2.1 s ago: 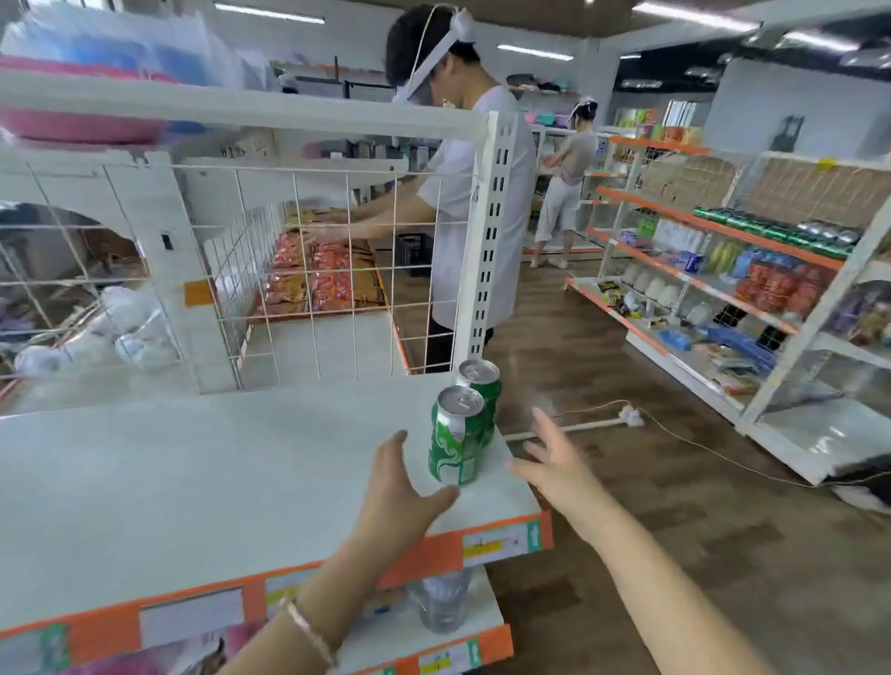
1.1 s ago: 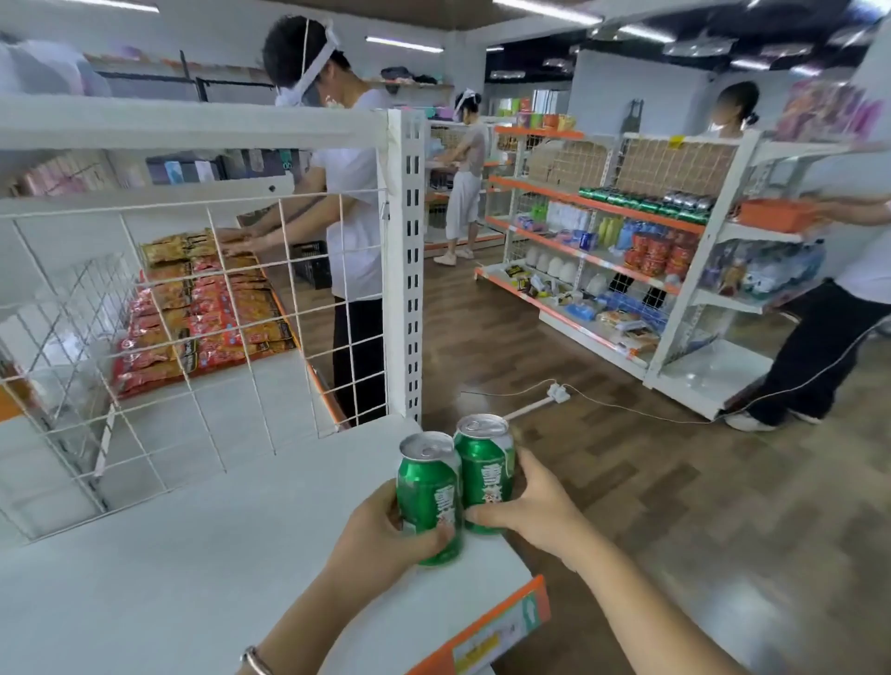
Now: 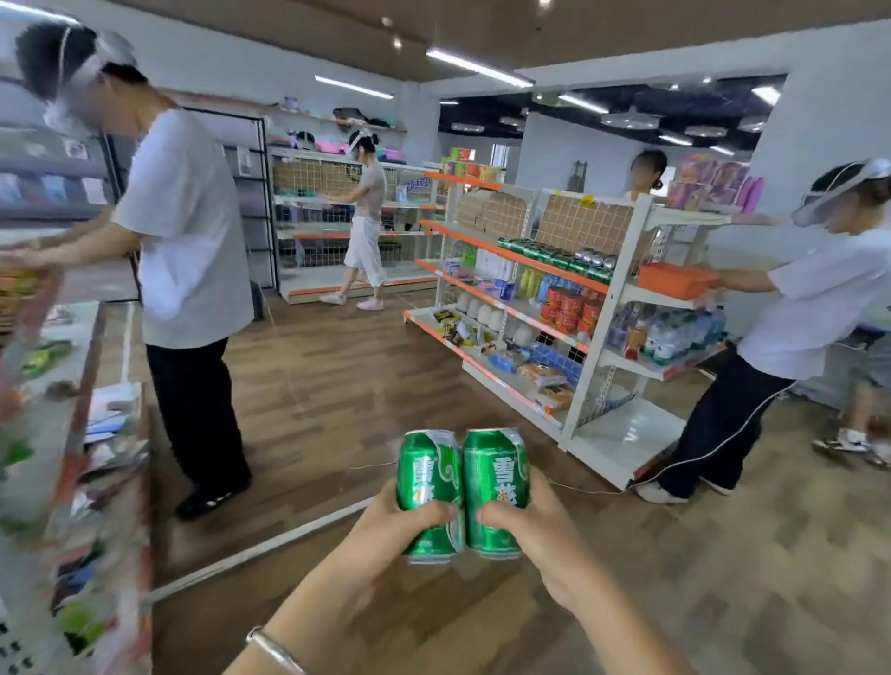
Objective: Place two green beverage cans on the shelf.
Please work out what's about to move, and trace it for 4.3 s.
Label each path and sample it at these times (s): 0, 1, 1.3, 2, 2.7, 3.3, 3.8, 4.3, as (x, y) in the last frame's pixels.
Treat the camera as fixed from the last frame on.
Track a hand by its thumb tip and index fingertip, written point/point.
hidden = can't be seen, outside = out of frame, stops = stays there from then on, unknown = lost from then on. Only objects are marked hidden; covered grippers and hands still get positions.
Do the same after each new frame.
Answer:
green beverage can: (430, 495) (425, 282) (441, 264) (438, 216) (448, 208) (445, 208) stops
green beverage can: (496, 491) (451, 282) (460, 261) (453, 217) (458, 210) (455, 207) (449, 204) (449, 209)
left hand: (459, 516)/(448, 483) (435, 291)/(433, 290) (449, 271)/(447, 269) (444, 222)/(442, 218) (451, 212)/(450, 210) (448, 210)/(447, 211) stops
right hand: (479, 517)/(485, 473) (443, 296)/(447, 286) (453, 273)/(456, 264) (445, 223)/(448, 219) (454, 216)/(454, 212) (452, 214)/(453, 209) stops

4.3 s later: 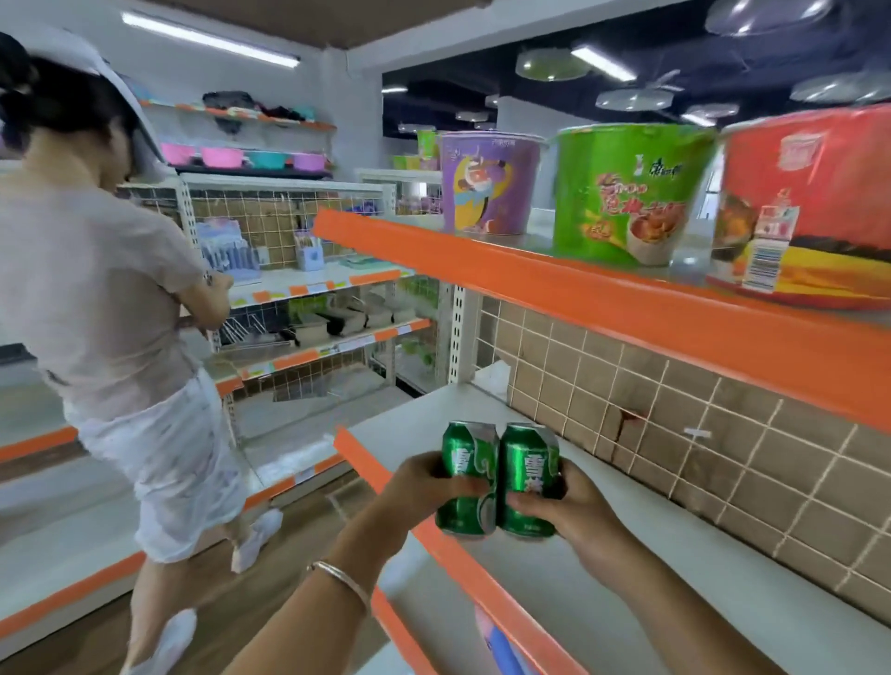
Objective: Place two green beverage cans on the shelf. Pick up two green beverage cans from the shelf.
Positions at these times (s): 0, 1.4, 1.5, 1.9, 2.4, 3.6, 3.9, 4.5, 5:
green beverage can: (468, 479) (453, 371) (456, 369) (464, 365) (466, 363) hidden hidden hidden hidden
green beverage can: (529, 480) (491, 389) (491, 387) (490, 379) (493, 377) hidden hidden hidden hidden
left hand: (490, 492)/(482, 473) (459, 393)/(460, 373) (461, 391)/(462, 372) (469, 383)/(462, 373) (469, 384)/(461, 377) outside outside unknown
right hand: (503, 507)/(519, 468) (474, 408)/(499, 396) (474, 406)/(500, 395) (473, 391)/(508, 392) (473, 390)/(508, 392) outside unknown

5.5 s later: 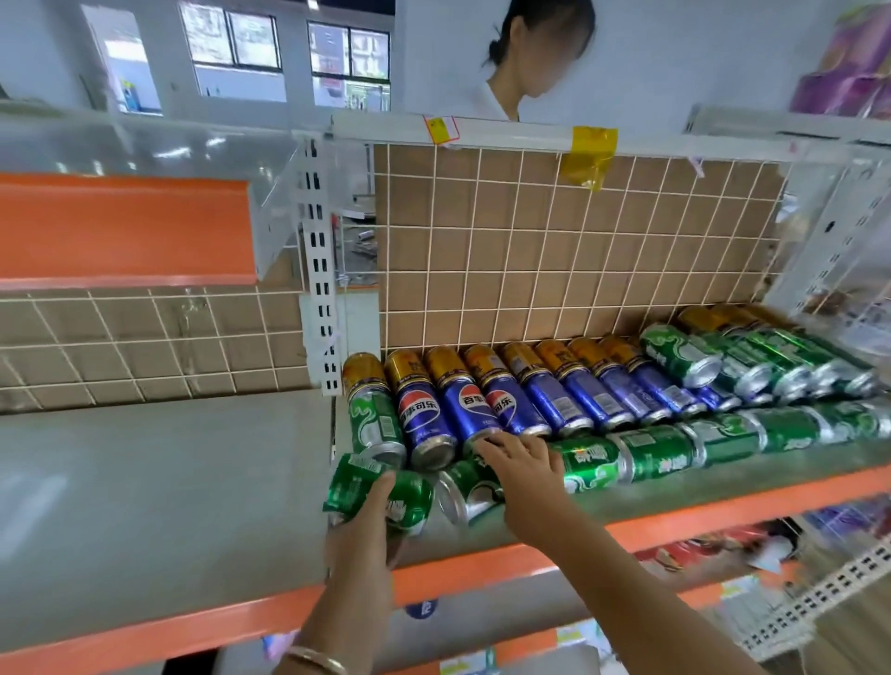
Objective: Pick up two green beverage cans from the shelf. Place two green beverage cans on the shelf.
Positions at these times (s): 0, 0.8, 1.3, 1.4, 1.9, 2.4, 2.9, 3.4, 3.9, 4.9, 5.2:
green beverage can: (379, 494) (394, 499) (365, 511) (362, 506) (322, 473) (188, 629) outside outside outside outside outside
green beverage can: (477, 486) (482, 476) (479, 478) (471, 476) (396, 475) (295, 600) outside outside outside outside outside
left hand: (399, 473)/(389, 499) (391, 513)/(405, 454) (381, 516)/(352, 519) (378, 506)/(357, 515) (338, 478)/(331, 473) (217, 621)/(242, 626) outside outside outside outside outside
right hand: (522, 490)/(475, 436) (482, 450)/(486, 496) (469, 467)/(487, 468) (463, 473)/(477, 465) (392, 478)/(399, 465) (293, 586)/(296, 578) outside outside outside outside outside

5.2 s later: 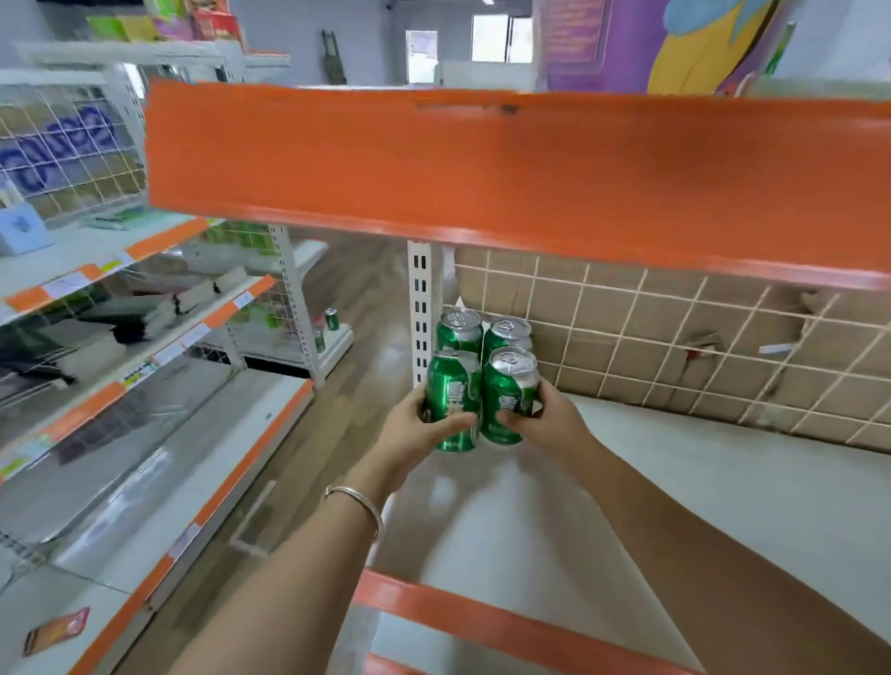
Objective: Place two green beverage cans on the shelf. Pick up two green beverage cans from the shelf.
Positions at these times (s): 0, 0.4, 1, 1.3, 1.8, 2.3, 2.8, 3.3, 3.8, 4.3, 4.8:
green beverage can: (454, 399) (452, 389) (448, 384) stops
left hand: (475, 424)/(462, 390) (466, 421)/(454, 381) (465, 425)/(421, 387) (585, 494)/(582, 459) outside unknown
right hand: (493, 416)/(508, 379) (494, 415)/(512, 376) (482, 415)/(531, 386) (583, 464)/(601, 441) outside unknown

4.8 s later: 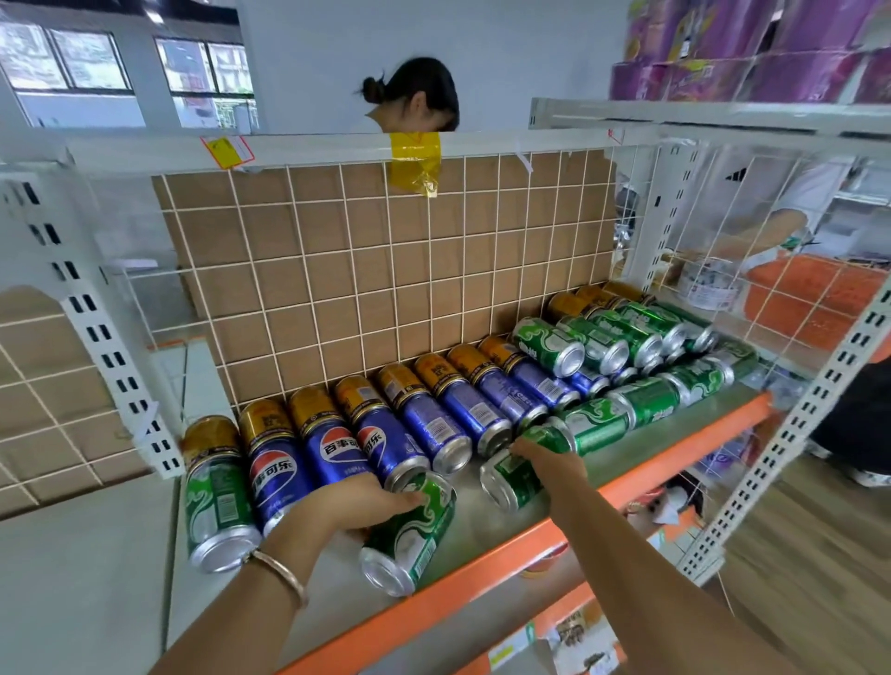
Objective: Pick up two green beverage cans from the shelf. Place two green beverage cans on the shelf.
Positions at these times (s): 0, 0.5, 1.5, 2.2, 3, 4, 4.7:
green beverage can: (409, 533) (432, 525) (434, 527) (438, 535) outside hidden hidden
green beverage can: (526, 466) (498, 487) (493, 488) (500, 488) outside hidden hidden
left hand: (428, 487)/(395, 509) (444, 477)/(429, 512) (459, 487)/(444, 507) (446, 529)/(444, 516) outside unknown
right hand: (501, 448)/(525, 463) (480, 461)/(503, 471) (466, 467)/(494, 479) (474, 494)/(488, 487) outside unknown

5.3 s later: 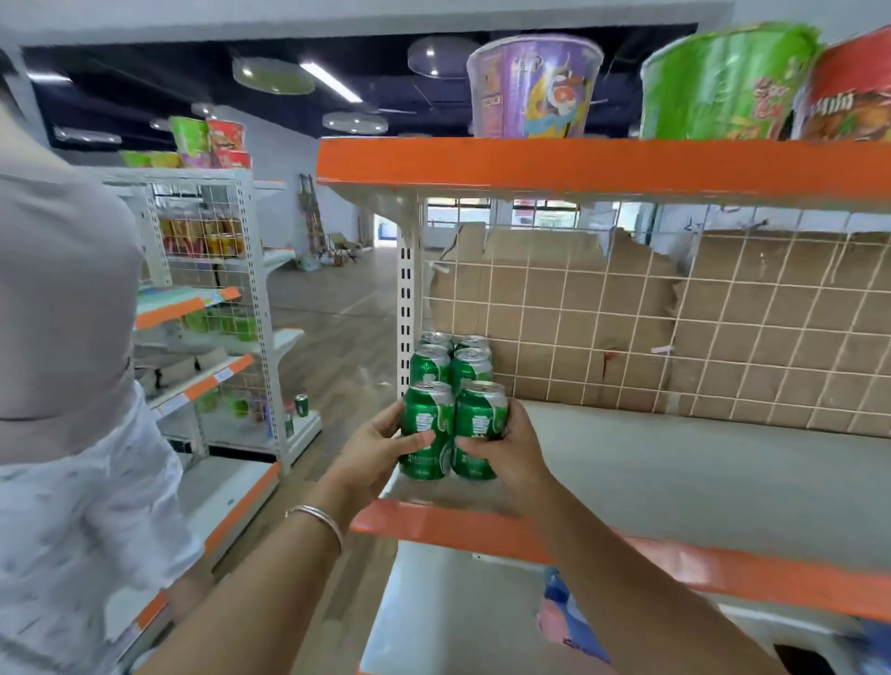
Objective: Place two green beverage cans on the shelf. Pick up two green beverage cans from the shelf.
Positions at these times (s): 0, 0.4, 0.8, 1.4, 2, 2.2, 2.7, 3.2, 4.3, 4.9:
green beverage can: (427, 430) (425, 408) (424, 399) (424, 399) hidden hidden hidden hidden hidden hidden
green beverage can: (479, 430) (472, 409) (468, 399) (468, 399) (468, 399) hidden hidden hidden hidden hidden
left hand: (435, 443)/(434, 399) (430, 423)/(425, 378) (444, 412)/(398, 365) (554, 403)/(528, 360) outside outside outside outside outside outside
right hand: (451, 450)/(479, 402) (448, 431)/(474, 382) (444, 422)/(490, 379) (561, 381)/(616, 358) outside outside outside outside outside outside

